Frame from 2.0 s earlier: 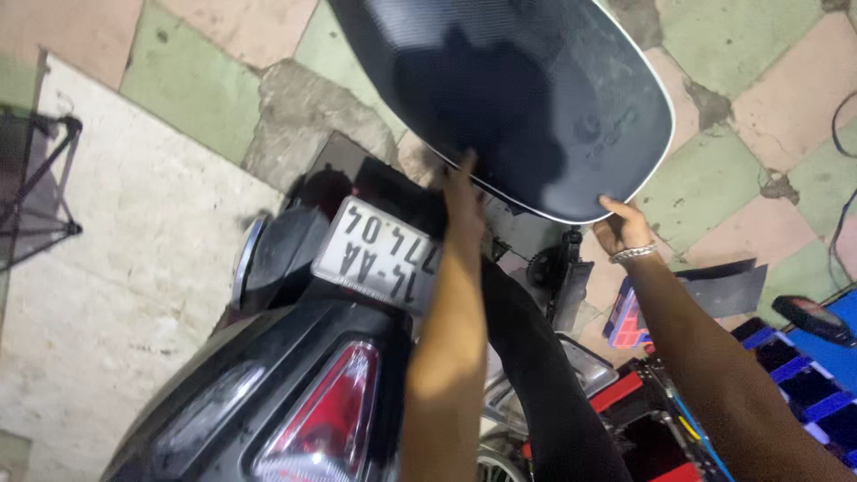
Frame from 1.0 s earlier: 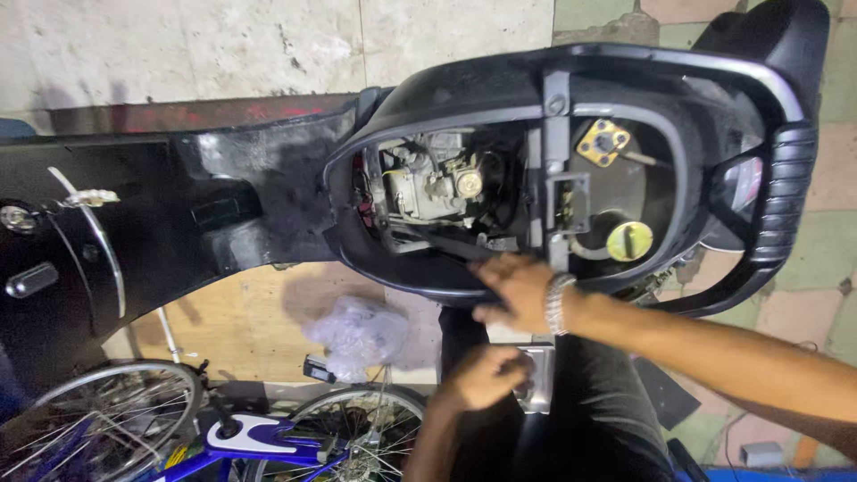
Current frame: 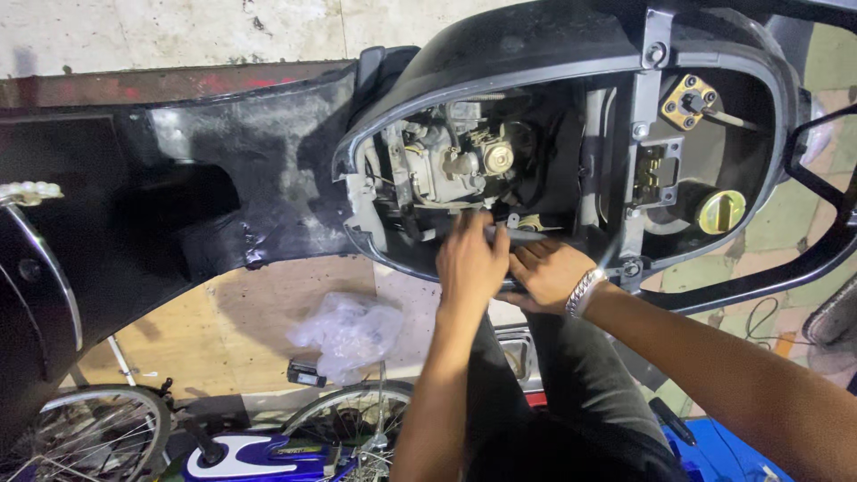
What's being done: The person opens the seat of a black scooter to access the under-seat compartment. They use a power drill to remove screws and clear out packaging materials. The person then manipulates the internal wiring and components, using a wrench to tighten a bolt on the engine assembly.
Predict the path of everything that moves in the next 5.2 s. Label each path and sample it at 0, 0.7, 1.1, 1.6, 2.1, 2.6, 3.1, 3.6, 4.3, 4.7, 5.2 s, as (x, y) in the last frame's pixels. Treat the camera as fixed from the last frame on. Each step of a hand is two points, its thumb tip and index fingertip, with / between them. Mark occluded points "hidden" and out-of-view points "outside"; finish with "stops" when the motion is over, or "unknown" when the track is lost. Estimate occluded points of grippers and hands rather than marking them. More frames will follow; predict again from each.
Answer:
left hand: (500, 229)/(485, 221) (467, 205)/(445, 184) (459, 183)/(442, 155) (462, 166)/(454, 147) (450, 197)/(431, 181) (434, 172)/(425, 163) (413, 126)/(408, 131) (409, 124)/(403, 131) (413, 125)/(407, 134) (416, 122)/(413, 134) (405, 106)/(414, 116)
right hand: (504, 296)/(517, 260) (497, 295)/(518, 264) (497, 295)/(516, 264) (498, 295)/(518, 265) (499, 296)/(518, 266) (498, 298)/(514, 266) (496, 296)/(514, 265) (498, 297)/(511, 264) (497, 297)/(511, 265) (497, 298)/(512, 268) (498, 304)/(507, 276)

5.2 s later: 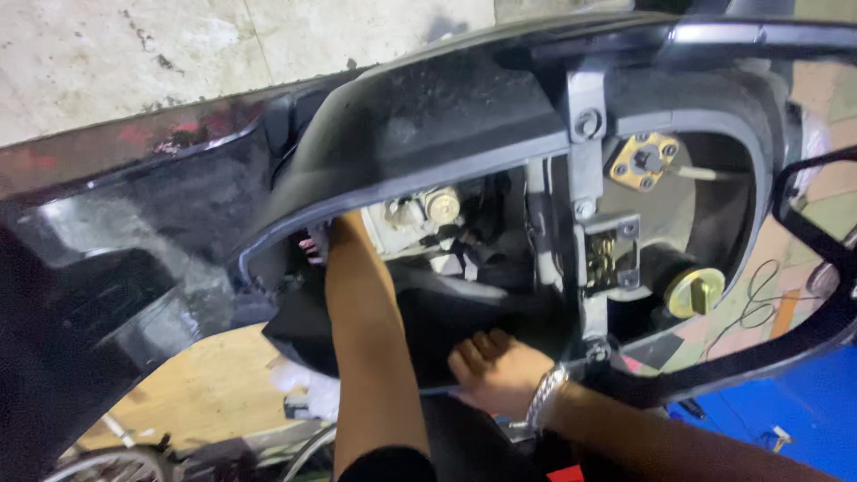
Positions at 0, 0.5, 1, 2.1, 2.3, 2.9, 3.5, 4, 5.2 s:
grey spark plug cap: hidden hidden hidden (427, 333) (467, 373) (339, 383) (339, 355) (363, 379) (361, 357)
grey ignition cable: hidden hidden hidden (396, 286) (414, 300) (372, 294) (387, 264) (398, 259) (392, 257)
left hand: (342, 148)/(354, 157) (335, 152)/(350, 160) (335, 172)/(352, 180) (419, 305)/(434, 322) (452, 334)/(470, 343) (331, 380)/(370, 374) (343, 356)/(321, 333) (345, 404)/(338, 386) (332, 351)/(347, 358)
right hand: (458, 402)/(465, 365) (464, 393)/(467, 372) (458, 401)/(465, 368) (466, 396)/(471, 359) (472, 396)/(478, 337) (378, 359)/(370, 346) (406, 353)/(414, 344) (415, 363)/(420, 351) (417, 354)/(424, 351)

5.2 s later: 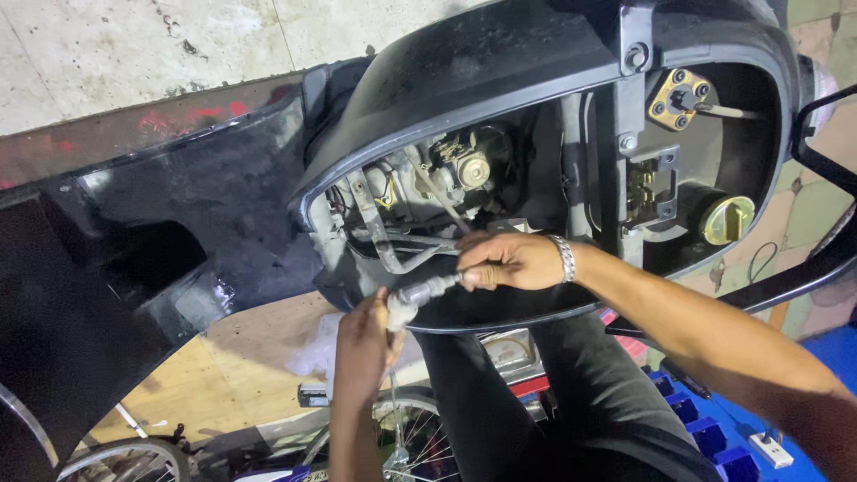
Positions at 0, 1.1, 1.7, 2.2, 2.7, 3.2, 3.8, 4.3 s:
grey spark plug cap: (415, 297) (445, 199) (444, 241) (445, 280) (449, 271) (437, 272) (427, 306) (418, 294)
grey ignition cable: (445, 201) (460, 185) (462, 190) (453, 193) (462, 192) (455, 198) (449, 194) (451, 189)
left hand: (387, 292)/(398, 302) (274, 281)/(264, 281) (397, 280)/(405, 265) (431, 284)/(449, 294) (426, 290)/(419, 258) (438, 299)/(403, 263) (430, 308)/(413, 305) (455, 323)/(451, 308)
right hand: (471, 290)/(474, 291) (497, 223)/(494, 234) (508, 238)/(514, 255) (500, 261)/(496, 264) (511, 270)/(500, 267) (501, 268)/(505, 275) (488, 288)/(473, 276) (482, 278)/(474, 268)

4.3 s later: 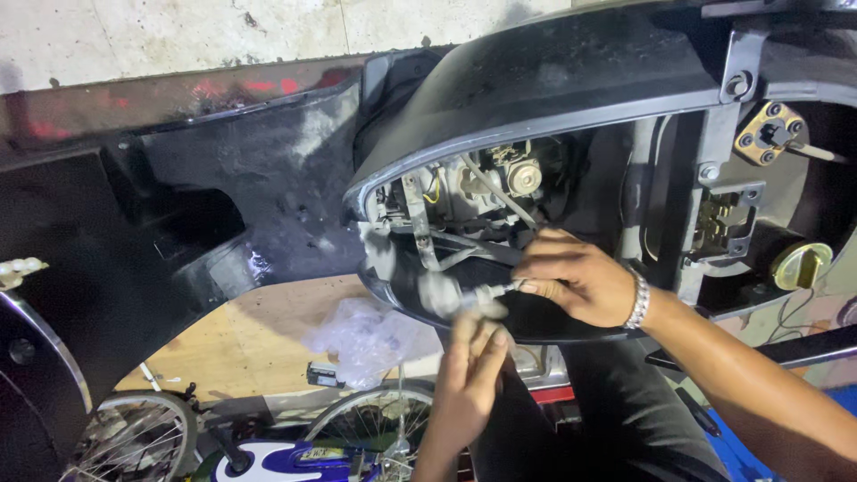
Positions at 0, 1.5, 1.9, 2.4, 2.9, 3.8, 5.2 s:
grey spark plug cap: (458, 297) (478, 306) (471, 313) (428, 276) (322, 265) hidden hidden
grey ignition cable: (506, 195) (512, 198) (513, 194) (519, 200) (507, 183) (501, 182) (511, 178)
left hand: (494, 332)/(489, 315) (487, 309)/(480, 291) (479, 297)/(468, 286) (446, 259)/(425, 257) (337, 266)/(320, 260) (221, 272)/(213, 262) unknown
right hand: (526, 291)/(518, 279) (544, 283)/(533, 275) (544, 279)/(539, 274) (549, 258)/(541, 259) (532, 255)/(529, 245) (511, 242)/(512, 233) (528, 229)/(528, 218)

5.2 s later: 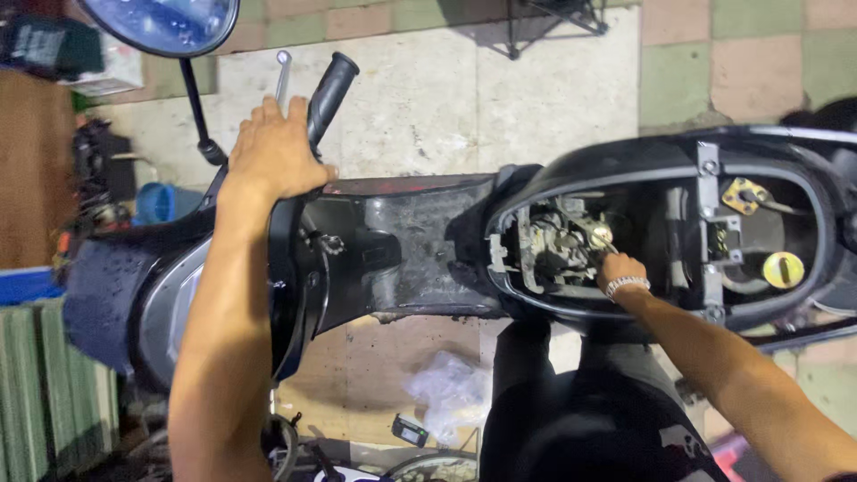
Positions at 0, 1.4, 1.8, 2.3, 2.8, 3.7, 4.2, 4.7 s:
grey ignition cable: (589, 236) (587, 246) (583, 244) (583, 243) (585, 244) (585, 245) (525, 261) (538, 239)
silver brake lever: (283, 80) (367, 98) (378, 102) (382, 104) (380, 106) (374, 102) stops
left hand: (331, 176)/(297, 105) (366, 210)/(372, 139) (365, 203)/(366, 147) (368, 207)/(365, 152) (367, 207)/(363, 152) (406, 201)/(387, 105) (500, 231)/(491, 228) (519, 250)/(514, 246)
right hand: (602, 270)/(602, 265) (587, 275)/(592, 275) (586, 273)/(588, 274) (585, 273)/(588, 274) (586, 276)/(591, 276) (589, 280)/(596, 278) (536, 274)/(539, 262) (547, 277)/(554, 243)

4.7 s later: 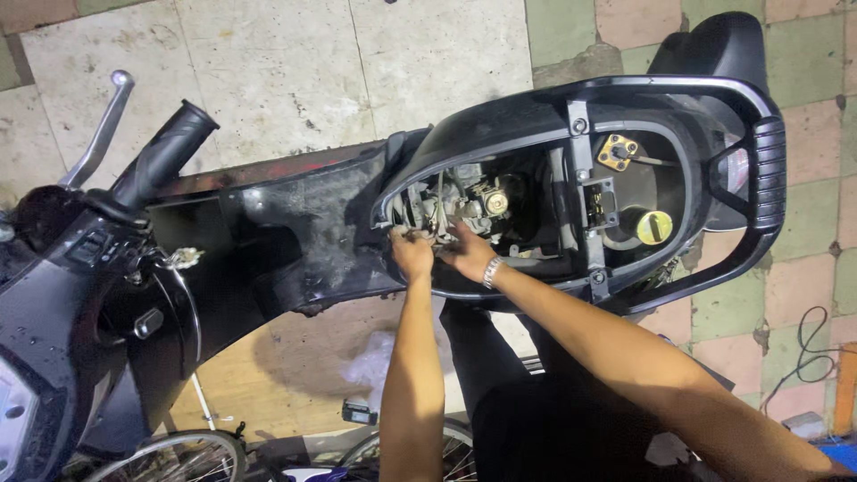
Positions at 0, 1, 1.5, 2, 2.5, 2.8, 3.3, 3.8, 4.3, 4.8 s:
grey ignition cable: (441, 212) (448, 204) hidden hidden hidden hidden hidden hidden (449, 190) (525, 206)
left hand: (418, 231)/(412, 227) (401, 187)/(400, 182) (505, 184)/(503, 163) (509, 177)/(503, 171) (500, 162)/(498, 154) (498, 141)/(493, 141) (522, 157)/(515, 156) (514, 206)/(506, 197) (469, 198)/(456, 205) (485, 183)/(485, 183)
right hand: (447, 257)/(452, 219) (506, 275)/(512, 266) (503, 277)/(512, 270) (504, 276)/(511, 269) (503, 279)/(510, 266) (516, 278)/(520, 269) (512, 283)/(514, 272) (504, 279)/(508, 263) (503, 276)/(510, 271) (503, 280)/(508, 270)

